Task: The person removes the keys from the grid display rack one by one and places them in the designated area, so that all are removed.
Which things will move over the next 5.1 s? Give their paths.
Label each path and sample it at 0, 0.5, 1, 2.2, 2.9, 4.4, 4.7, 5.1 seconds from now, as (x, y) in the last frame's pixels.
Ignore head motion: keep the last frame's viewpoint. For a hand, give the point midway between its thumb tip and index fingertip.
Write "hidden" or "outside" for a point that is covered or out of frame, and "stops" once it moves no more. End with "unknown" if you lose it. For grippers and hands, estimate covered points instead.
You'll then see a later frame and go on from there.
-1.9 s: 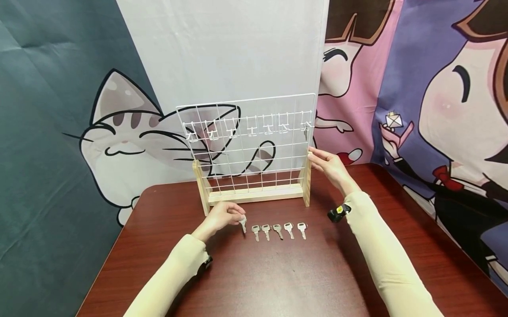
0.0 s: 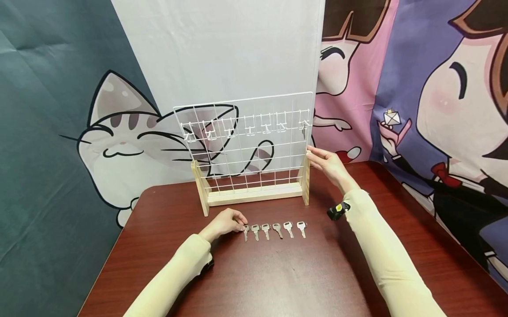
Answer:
left hand: (244, 228) (244, 229) (243, 226) (277, 162) (298, 140) (303, 132) stops

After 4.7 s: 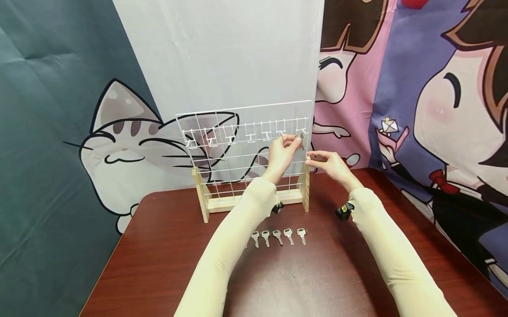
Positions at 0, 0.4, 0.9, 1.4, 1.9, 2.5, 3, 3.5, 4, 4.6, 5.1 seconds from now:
silver metal key: (302, 141) (301, 141) (303, 144) (306, 148) (290, 184) (269, 203) (251, 211) (244, 214) (241, 218) (237, 227) (239, 229)
left hand: (300, 138) (300, 139) (302, 142) (306, 146) (292, 181) (270, 201) (252, 206) (245, 210) (241, 211) (239, 220) (238, 224)

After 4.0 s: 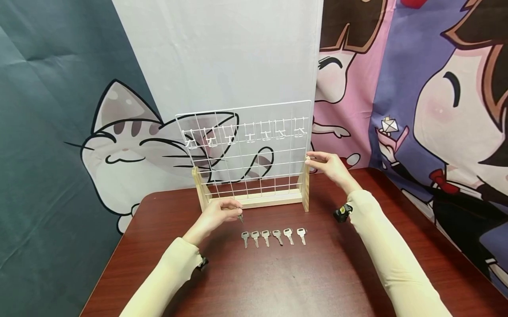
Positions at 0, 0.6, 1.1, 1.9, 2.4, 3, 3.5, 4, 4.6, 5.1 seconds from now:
silver metal key: (240, 217) (237, 226) (239, 229) (237, 231) (236, 237) (236, 238) stops
left hand: (241, 211) (238, 220) (238, 224) (238, 226) (236, 231) (236, 235) (234, 236) stops

